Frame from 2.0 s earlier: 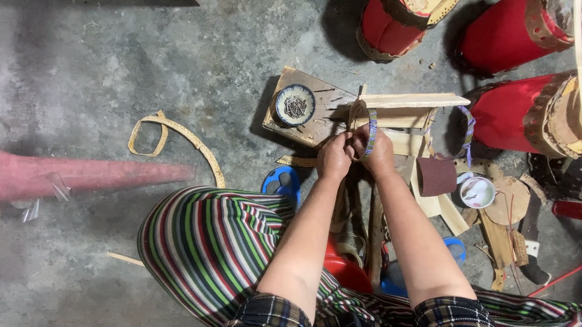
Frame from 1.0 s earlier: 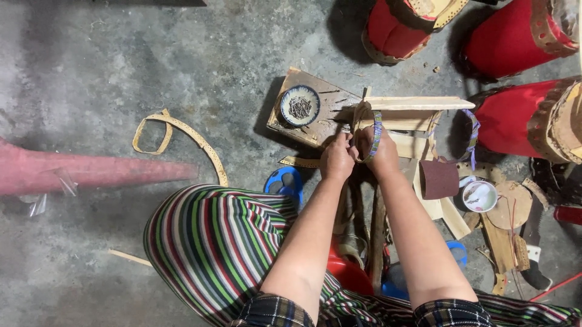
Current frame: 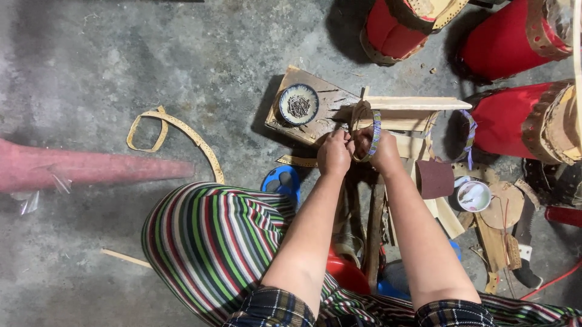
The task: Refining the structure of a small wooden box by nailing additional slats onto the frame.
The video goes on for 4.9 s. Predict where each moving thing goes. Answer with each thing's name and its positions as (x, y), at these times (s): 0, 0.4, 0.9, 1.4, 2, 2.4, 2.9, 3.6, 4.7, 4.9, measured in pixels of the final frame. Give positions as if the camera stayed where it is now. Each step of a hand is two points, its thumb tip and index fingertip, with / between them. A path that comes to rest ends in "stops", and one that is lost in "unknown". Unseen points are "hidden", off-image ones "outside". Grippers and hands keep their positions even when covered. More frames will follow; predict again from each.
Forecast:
claw hammer with wooden handle: (374, 225) (374, 225) (374, 225) (374, 225) (374, 225) (374, 225) (374, 225) (377, 225) (415, 194) (410, 182)
loose wooden slat: hidden hidden hidden hidden hidden (413, 170) (430, 166) (405, 180) (405, 180) hidden
left hand: (351, 145)/(347, 141) (351, 144)/(346, 140) (349, 142)/(346, 139) (351, 142)/(350, 136) (344, 130)/(352, 135) (351, 144)/(350, 142) (351, 148)/(350, 145) (353, 143)/(352, 141) stops
right hand: (363, 142)/(358, 136) (358, 136)/(358, 134) (351, 137)/(354, 136) (351, 136)/(355, 137) (406, 163)/(411, 170) (409, 170)/(426, 166) (420, 160)/(428, 141) (363, 209)/(383, 205) (392, 198)/(398, 193) (389, 179)/(403, 180)

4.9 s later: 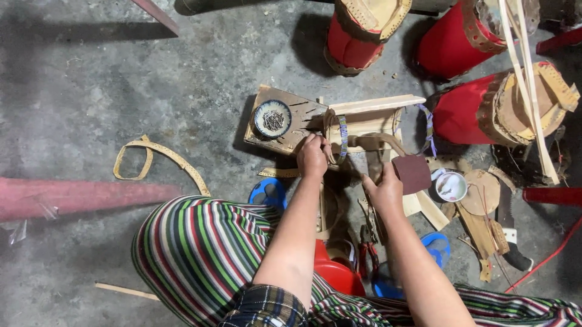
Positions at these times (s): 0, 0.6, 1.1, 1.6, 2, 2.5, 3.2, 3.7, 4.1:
claw hammer with wooden handle: (376, 173) (360, 167) (357, 166) (359, 166) (363, 165) stops
left hand: (328, 148)/(326, 146) (314, 138)/(325, 143) (327, 152)/(323, 147) (325, 150)/(322, 147) (325, 150)/(322, 147) (326, 151)/(324, 148) (326, 149)/(324, 146) stops
right hand: (365, 176)/(377, 175) (351, 168)/(360, 158) (350, 165)/(352, 165) (351, 166)/(356, 172) (354, 164)/(357, 170) (357, 162)/(357, 166) stops

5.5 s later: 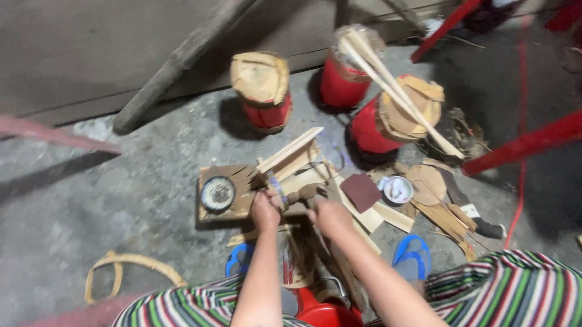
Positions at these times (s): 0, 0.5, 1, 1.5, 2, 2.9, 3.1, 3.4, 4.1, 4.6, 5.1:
claw hammer with wooden handle: (320, 223) (315, 230) (315, 230) (315, 230) (315, 230) (316, 215) (318, 213) (312, 205) (303, 197) (305, 192) (307, 191)

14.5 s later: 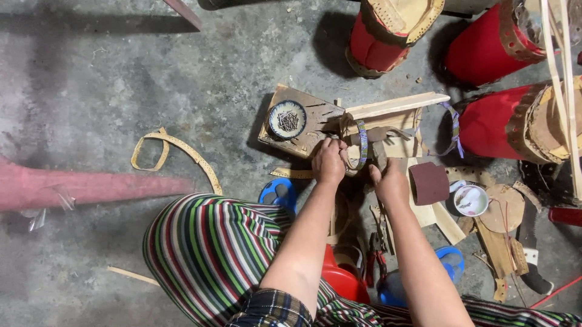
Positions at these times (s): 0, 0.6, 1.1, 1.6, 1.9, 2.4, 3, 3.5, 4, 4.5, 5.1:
wooden slat box frame with purple hoops: (387, 126) (388, 127) (387, 126) (387, 126) (386, 126) (386, 128) (387, 126) (385, 125) (385, 127) (384, 127) (373, 135)
claw hammer with wooden handle: (381, 163) (378, 168) (379, 167) (381, 166) (383, 171) (379, 170) (378, 168) (380, 166) (379, 168) (387, 172) (379, 188)
right hand: (370, 169)/(383, 167) (372, 171)/(379, 175) (373, 172)/(379, 176) (373, 170)/(380, 175) (372, 177)/(380, 183) (370, 177)/(380, 178) (370, 175)/(378, 180) (372, 172)/(377, 173) (371, 170)/(381, 173) (378, 173)/(390, 175) (366, 193)/(380, 196)

